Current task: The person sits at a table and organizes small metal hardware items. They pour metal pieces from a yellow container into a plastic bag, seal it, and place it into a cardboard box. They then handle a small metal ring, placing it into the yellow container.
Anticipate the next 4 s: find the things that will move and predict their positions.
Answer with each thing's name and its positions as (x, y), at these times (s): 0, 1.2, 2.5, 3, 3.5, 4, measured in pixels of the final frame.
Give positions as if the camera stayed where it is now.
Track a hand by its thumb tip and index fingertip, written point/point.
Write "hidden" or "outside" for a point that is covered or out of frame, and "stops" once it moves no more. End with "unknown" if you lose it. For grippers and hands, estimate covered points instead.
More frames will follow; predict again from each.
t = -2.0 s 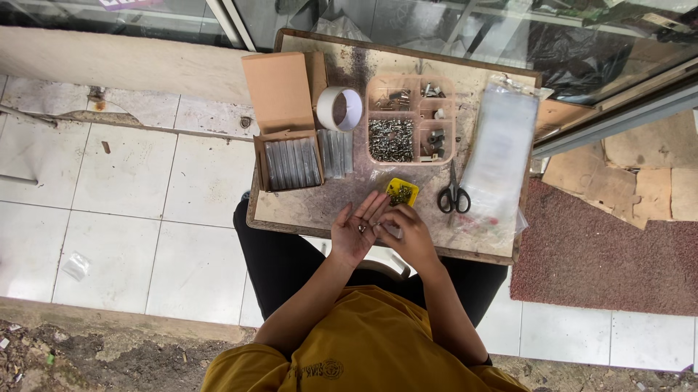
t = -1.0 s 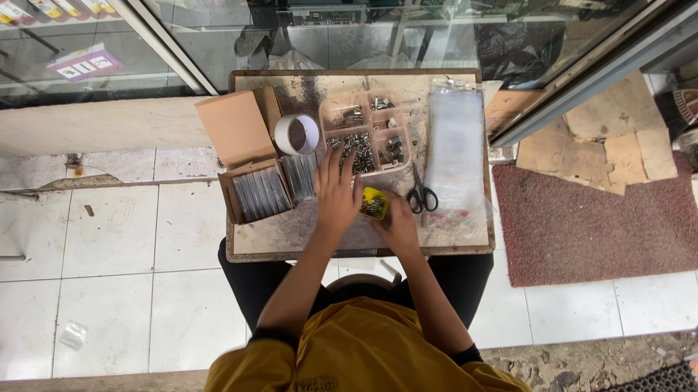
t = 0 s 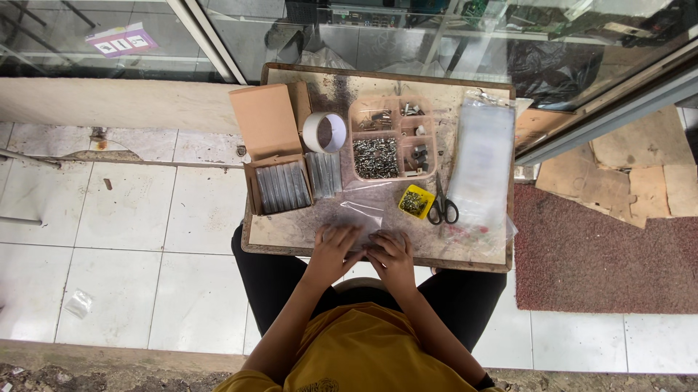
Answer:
small yellow container: (416, 201) (416, 201) (406, 234) (382, 282) (386, 269) (388, 265)
batch of small metal pieces: (413, 203) (413, 203) (406, 234) (381, 283) (387, 269) (389, 266)
left hand: (365, 252)/(363, 229) (365, 256)/(364, 248) (374, 251)/(375, 249) (373, 249)/(376, 248) (372, 245)/(378, 242) (374, 245)/(381, 237)
right hand: (365, 253)/(366, 251) (378, 249)/(379, 247) (398, 258)/(411, 219) (379, 306)/(379, 269) (379, 288)/(385, 251) (380, 282)/(405, 236)

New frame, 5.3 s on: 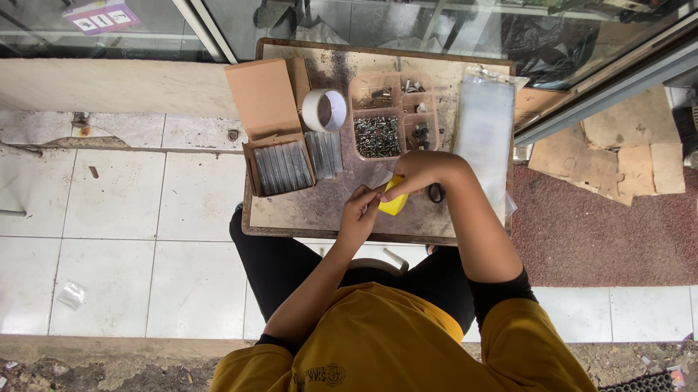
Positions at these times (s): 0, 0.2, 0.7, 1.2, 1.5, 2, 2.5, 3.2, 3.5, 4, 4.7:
small yellow container: (394, 197) (394, 191) (419, 179) stops
clear plastic bag: (378, 183) (375, 182) (380, 193) (378, 193) (378, 195) (387, 201) (392, 198) (376, 175) (376, 184) stops
batch of small metal pieces: hidden hidden (377, 200) (376, 200) (372, 207) (366, 218) (361, 217) (375, 214) stops
left hand: (379, 196)/(389, 186) (379, 195)/(388, 188) (361, 193)/(372, 182) (361, 194)/(370, 177) (366, 201)/(365, 169) (368, 201)/(373, 199) (361, 198)/(366, 194) (371, 208)/(372, 205) (367, 214)/(367, 208) (363, 206)/(363, 206) (365, 207)/(367, 208)
right hand: (381, 202)/(408, 196) (376, 197)/(407, 191) (419, 199)/(420, 153) (406, 201)/(417, 164) (385, 194)/(384, 194) (390, 197)/(390, 174) (390, 207)/(387, 192) (394, 196)/(387, 193) (392, 194)/(385, 196) (394, 194)/(387, 194) (380, 228)/(375, 216)

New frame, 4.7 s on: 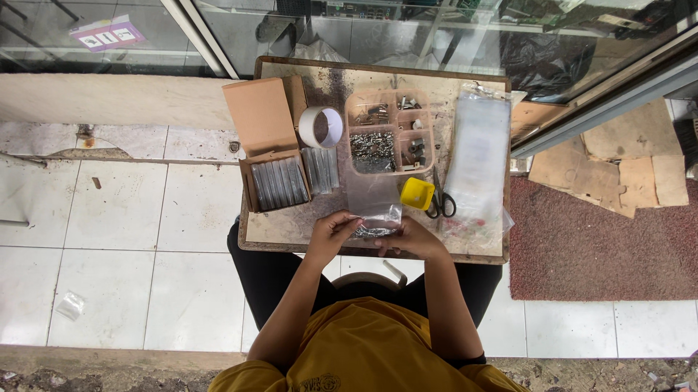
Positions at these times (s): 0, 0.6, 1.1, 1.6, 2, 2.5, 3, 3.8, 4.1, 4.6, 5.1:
clear plastic bag: (374, 201) (374, 201) (376, 200) (383, 226) (375, 224) (371, 221) stops
batch of small metal pieces: (373, 232) (378, 229) (375, 226) (380, 244) (374, 236) (370, 235) (362, 234) (365, 245) (367, 240) (361, 243) (360, 239)
left hand: (361, 222)/(363, 223) (370, 231)/(371, 218) (361, 224)/(366, 218) (366, 231)/(368, 232) (357, 229)/(355, 229) (351, 228)/(350, 213) (349, 226)/(342, 204) (356, 245)/(356, 236) (352, 238)/(348, 239) (353, 235)/(347, 236) (357, 240)/(356, 231)
right hand: (376, 244)/(371, 232) (372, 244)/(372, 234) (381, 228)/(380, 220) (394, 236)/(394, 229) (383, 230)/(392, 230) (385, 228)/(388, 205) (363, 248)/(365, 229) (376, 245)/(373, 237) (382, 239)/(387, 241) (369, 249)/(366, 243) (369, 241)/(365, 234)

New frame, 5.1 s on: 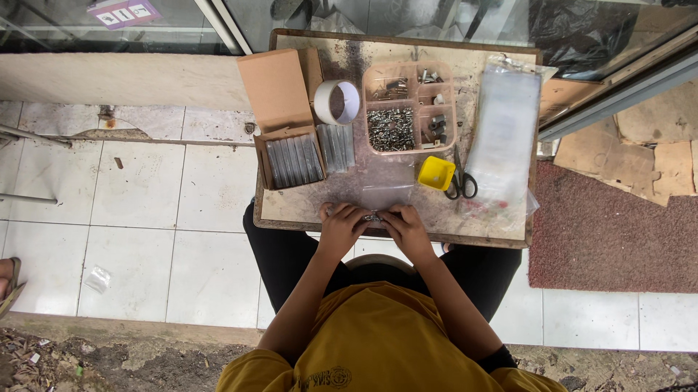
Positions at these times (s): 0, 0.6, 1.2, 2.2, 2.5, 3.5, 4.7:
left hand: (371, 221)/(370, 211) (363, 217)/(362, 215) (368, 221)/(368, 214) (366, 217)/(368, 209) (366, 210)/(364, 207) (379, 228)/(379, 188) (368, 212)/(367, 206)

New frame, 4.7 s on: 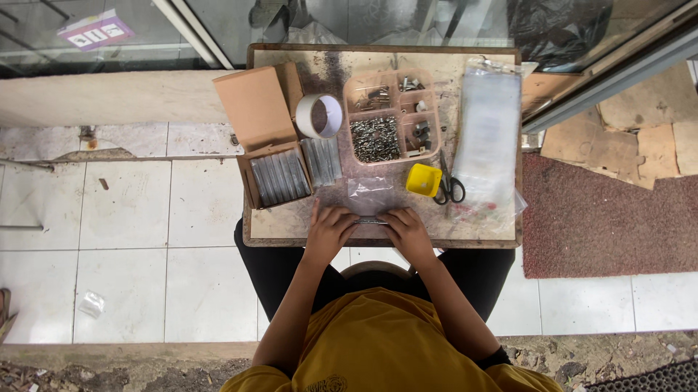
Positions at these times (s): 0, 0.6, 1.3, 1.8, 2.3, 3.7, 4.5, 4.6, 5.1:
small yellow container: (423, 180) (423, 180) (423, 180) (423, 180) (423, 180) (425, 181) (410, 194) stops
black-handled scissors: (447, 183) (447, 183) (447, 183) (447, 183) (447, 183) (445, 180) (448, 180) (453, 178) (456, 162)
left hand: (359, 223)/(357, 218) (353, 210)/(349, 211) (355, 212)/(351, 211) (363, 213)/(361, 207) (355, 219)/(362, 213) (355, 207)/(354, 200) (352, 163)/(353, 167) stops
right hand: (381, 225)/(377, 216) (377, 219)/(374, 214) (381, 214)/(379, 206) (374, 212)/(367, 206) (385, 201)/(391, 197) (442, 189)/(448, 176) (443, 195)/(456, 180) (452, 195)/(459, 177) (459, 178)/(457, 148)

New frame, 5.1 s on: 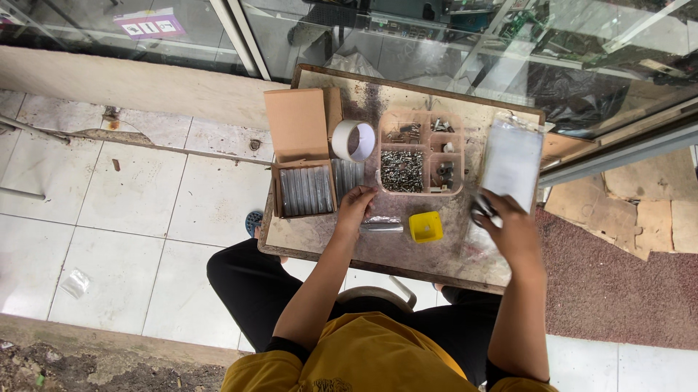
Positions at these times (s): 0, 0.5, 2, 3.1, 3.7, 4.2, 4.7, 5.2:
small yellow container: (425, 226) (425, 226) hidden (421, 230) (429, 209) stops
black-handled scissors: (480, 205) (426, 205) (411, 200) (457, 231) stops
piece of clear tape: hidden (386, 191) (388, 194) (381, 229) (393, 240) (395, 231) (382, 226) hidden
left hand: (377, 189)/(375, 192) (378, 189)/(375, 195) (378, 192)/(379, 196) (373, 238)/(381, 228) (390, 249)/(395, 241) (374, 218)/(376, 209) (377, 223)/(374, 217) (375, 230)/(370, 224)
right hand: (479, 220)/(481, 192) (428, 219)/(425, 192) (413, 207)/(404, 197) (436, 235)/(446, 226) (396, 241)/(396, 236) (397, 237)/(400, 230) (385, 231)/(390, 211) (386, 234)/(388, 215)

